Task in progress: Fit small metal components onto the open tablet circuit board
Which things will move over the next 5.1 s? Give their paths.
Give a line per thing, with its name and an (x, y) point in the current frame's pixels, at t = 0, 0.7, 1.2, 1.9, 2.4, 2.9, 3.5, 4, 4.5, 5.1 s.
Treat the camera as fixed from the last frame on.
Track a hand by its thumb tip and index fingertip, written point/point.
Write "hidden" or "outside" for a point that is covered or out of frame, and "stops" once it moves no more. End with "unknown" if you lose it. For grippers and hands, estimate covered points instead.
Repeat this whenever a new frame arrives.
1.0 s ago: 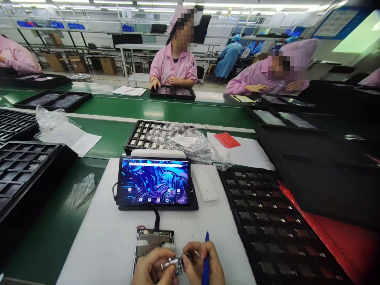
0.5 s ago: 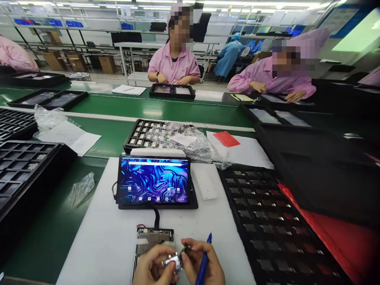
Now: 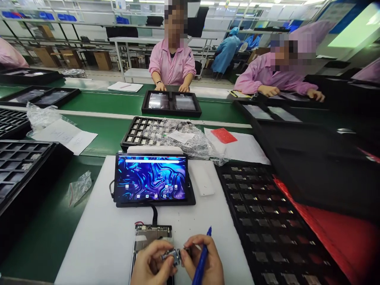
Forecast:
blue pen: (202, 258) (203, 263) (200, 265) (198, 264) (200, 264) (196, 263) (206, 272) (205, 266) (204, 261) (187, 257)
small circuit board with metal card slot: hidden (171, 258) (170, 259) (169, 261) (170, 260) (169, 259) (167, 256) (168, 262) (175, 257) (176, 234)
black SIM tray with yellow card: (186, 250) (182, 259) (182, 256) (183, 253) (184, 255) (182, 254) (177, 253) hidden hidden hidden
right hand: (180, 247)/(193, 246) (178, 251)/(190, 237) (178, 251)/(188, 237) (176, 253)/(186, 241) (178, 252)/(187, 247) (176, 252)/(185, 253) (187, 257)/(184, 259) unknown

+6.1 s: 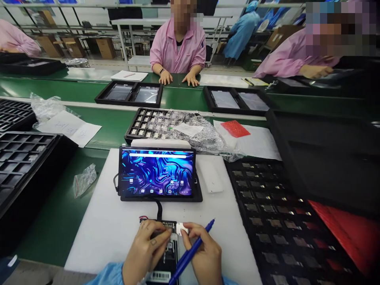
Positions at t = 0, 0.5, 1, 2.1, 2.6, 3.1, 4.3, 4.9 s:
blue pen: (191, 252) (192, 248) (199, 249) hidden hidden (211, 237) (200, 236) (200, 234)
left hand: (165, 236)/(173, 230) (172, 242)/(176, 233) (166, 235)/(174, 231) unknown
right hand: (186, 229)/(188, 242) (185, 229)/(186, 239) (191, 232)/(190, 230) unknown

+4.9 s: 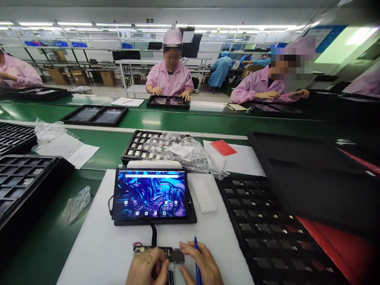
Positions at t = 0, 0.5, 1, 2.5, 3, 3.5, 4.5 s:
blue pen: (198, 263) (198, 262) hidden hidden hidden outside outside
small circuit board with metal card slot: (177, 256) (177, 256) (177, 256) hidden hidden (153, 265) (186, 284)
black SIM tray with yellow card: hidden hidden hidden hidden hidden (200, 268) (200, 250)

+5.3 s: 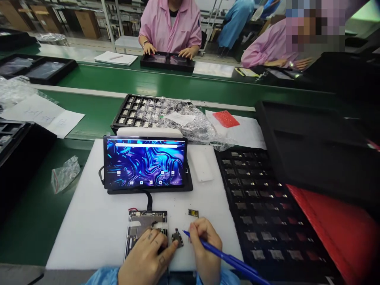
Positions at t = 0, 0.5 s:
blue pen: (223, 256) (204, 256)
left hand: (171, 249)/(179, 241) (146, 233)/(157, 229)
right hand: (192, 222)/(197, 242) (188, 234)/(181, 229)

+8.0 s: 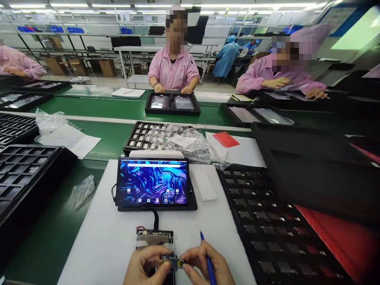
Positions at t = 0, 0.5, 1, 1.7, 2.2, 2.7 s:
black SIM tray with yellow card: (180, 263) (181, 275) hidden hidden hidden hidden
small circuit board with metal card slot: hidden (173, 272) (180, 270) (177, 240) stops
right hand: (180, 266)/(201, 268) (182, 273)/(202, 273) (187, 262)/(198, 268) (184, 243)/(191, 260) (185, 245)/(191, 260) (184, 244)/(189, 257)

